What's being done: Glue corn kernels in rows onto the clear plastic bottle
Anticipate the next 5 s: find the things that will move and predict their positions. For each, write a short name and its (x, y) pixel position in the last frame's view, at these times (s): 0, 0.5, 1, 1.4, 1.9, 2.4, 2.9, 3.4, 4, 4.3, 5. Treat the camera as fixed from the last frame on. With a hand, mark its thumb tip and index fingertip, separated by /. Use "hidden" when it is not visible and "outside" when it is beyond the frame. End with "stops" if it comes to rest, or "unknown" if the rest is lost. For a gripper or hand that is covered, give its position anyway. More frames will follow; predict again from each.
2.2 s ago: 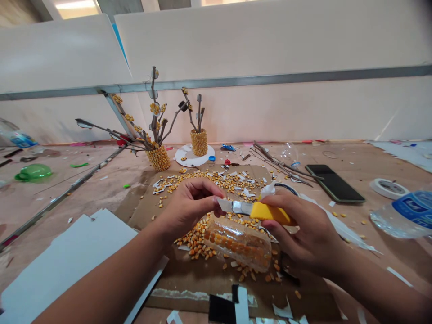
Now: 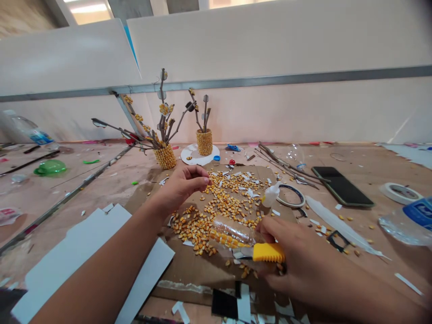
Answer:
yellow utility knife: (263, 253) (277, 232) (267, 208) (266, 213) (267, 220) (273, 209) (278, 230) (284, 207) (269, 211) (265, 222) (264, 223)
clear plastic bottle with rows of corn kernels: (238, 238) (247, 248) (249, 245) (249, 245) (249, 245) (249, 245) (249, 245) (245, 248) (264, 268) (260, 279) (262, 282)
yellow corn kernel: (209, 182) (221, 190) (225, 189) (233, 199) (235, 210) (236, 212) (256, 225) (262, 215) hidden hidden hidden
left hand: (214, 182)/(208, 180) (224, 193)/(217, 190) (230, 193)/(222, 190) (235, 200)/(230, 198) (240, 212)/(234, 209) (237, 220)/(230, 216) (263, 231)/(242, 218) (212, 257)/(202, 237) (248, 242)/(241, 240) (253, 248)/(246, 242) (253, 248)/(245, 244)
right hand: (273, 264)/(267, 256) (262, 244)/(280, 235) (262, 212)/(270, 221) (262, 219)/(264, 215) (263, 229)/(262, 227) (268, 213)/(270, 215) (257, 230)/(259, 233) (260, 216)/(270, 222) (263, 224)/(269, 230) (264, 231)/(269, 239) (259, 238)/(270, 244)

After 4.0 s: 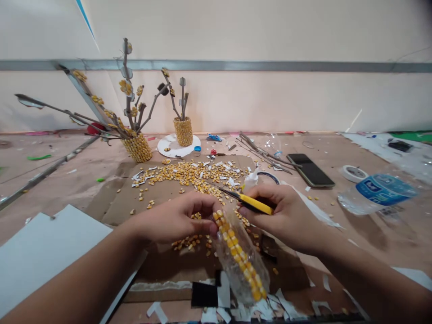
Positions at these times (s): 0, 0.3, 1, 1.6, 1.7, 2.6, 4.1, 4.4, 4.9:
yellow utility knife: (246, 200) (243, 211) (241, 212) (240, 213) (240, 213) (247, 190) (248, 191) (248, 191) (249, 197)
clear plastic bottle with rows of corn kernels: (240, 257) (236, 269) (238, 271) (239, 270) (239, 270) (236, 269) stops
left hand: (225, 234)/(218, 232) (230, 239)/(223, 233) (230, 239)/(223, 236) (232, 241)/(226, 238) (231, 240)/(225, 239) (217, 242)/(227, 226) (189, 209)/(191, 213) (186, 205)/(189, 209) (215, 194)/(208, 190)
right hand: (240, 213)/(246, 218) (241, 220)/(246, 228) (237, 228)/(247, 232) (238, 228)/(245, 233) (238, 228)/(245, 233) (239, 204)/(245, 209) (242, 202)/(245, 208) (241, 201)/(245, 207) (242, 204)/(247, 205)

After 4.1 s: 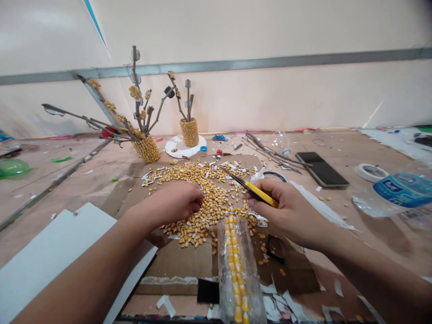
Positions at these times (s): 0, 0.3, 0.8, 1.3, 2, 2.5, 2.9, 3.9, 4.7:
yellow utility knife: (253, 190) (253, 190) (254, 196) (250, 205) (251, 211) (260, 185) (255, 189) (255, 187) (254, 209)
yellow corn kernel: hidden hidden (215, 192) (215, 193) (212, 193) (210, 193) (211, 191) (215, 189) (238, 211)
left hand: (195, 207)/(198, 211) (192, 204)/(195, 207) (219, 193)/(213, 190) (222, 195)/(216, 192) (223, 201)/(215, 201) (215, 197)/(205, 192) (209, 200)/(228, 192) (221, 191)/(216, 188) (240, 213)/(240, 213)
right hand: (247, 201)/(250, 207) (247, 200)/(250, 206) (246, 203)/(252, 204) (244, 212)/(251, 206) (243, 218)/(250, 214) (253, 193)/(261, 187) (252, 195)/(260, 189) (250, 191)/(259, 191) (238, 215)/(239, 220)

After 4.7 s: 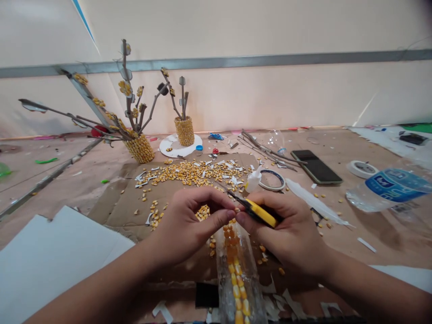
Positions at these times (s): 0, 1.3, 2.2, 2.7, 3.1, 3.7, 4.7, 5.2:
yellow utility knife: (252, 209) (246, 200) (251, 178) (246, 192) (242, 198) (242, 198) (253, 189) (253, 189)
left hand: (238, 213)/(238, 214) (227, 237)/(229, 227) (209, 197)/(211, 198) (206, 190)/(209, 193) (209, 195)/(213, 197) (211, 196)/(211, 202) (209, 194)/(214, 196) (211, 193)/(212, 197)
right hand: (236, 215)/(237, 221) (237, 230)/(244, 225) (247, 185)/(253, 197) (247, 195)/(252, 206) (244, 198)/(244, 207) (243, 198)/(243, 204) (245, 193)/(246, 190) (246, 193)/(246, 191)

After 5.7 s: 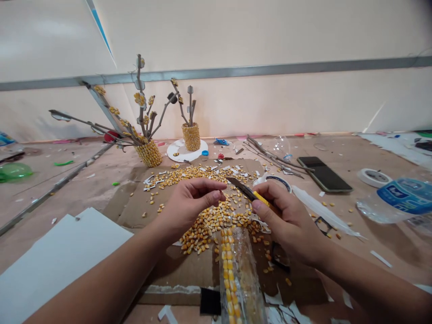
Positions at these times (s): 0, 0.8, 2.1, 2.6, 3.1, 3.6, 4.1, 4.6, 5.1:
yellow utility knife: (255, 196) (258, 212) (255, 211) (255, 214) (264, 207) (270, 202) (277, 237) (263, 222) (257, 224)
yellow corn kernel: (223, 191) (223, 196) (221, 199) (221, 204) (215, 199) (226, 198) (242, 219) hidden hidden
left hand: (226, 193)/(223, 186) (230, 197)/(225, 197) (231, 202)/(223, 207) (234, 205)/(222, 209) (226, 200)/(216, 206) (234, 198)/(225, 201) (255, 220)/(239, 223) (235, 223)/(234, 216) (225, 258)/(236, 243)
right hand: (252, 200)/(250, 202) (245, 222)/(248, 206) (247, 217)/(250, 209) (246, 223)/(248, 211) (255, 210)/(259, 202) (251, 208)/(256, 204) (250, 225)/(240, 222) (246, 236)/(255, 244) (246, 246)/(254, 253)

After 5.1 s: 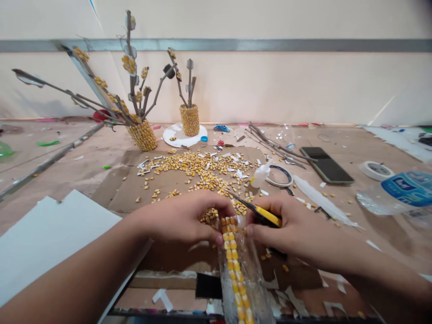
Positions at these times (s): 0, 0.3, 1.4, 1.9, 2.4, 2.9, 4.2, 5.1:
yellow utility knife: (258, 212) (256, 204) (256, 206) (254, 195) (259, 191) (261, 190) (264, 196) (260, 204)
yellow corn kernel: hidden hidden hidden hidden hidden hidden (240, 198) (225, 193)
left hand: (222, 245)/(234, 231) (227, 247)/(234, 230) (227, 246)/(235, 229) (194, 207)/(193, 208) (192, 224)/(200, 232) (194, 219)/(201, 227) (247, 197)/(236, 201) (238, 193)/(229, 199)
right hand: (245, 234)/(254, 241) (243, 232)/(250, 227) (236, 230)/(240, 222) (239, 210)/(242, 210) (242, 203)/(245, 207) (243, 201)/(248, 205) (242, 200)/(247, 216) (241, 207)/(263, 218)

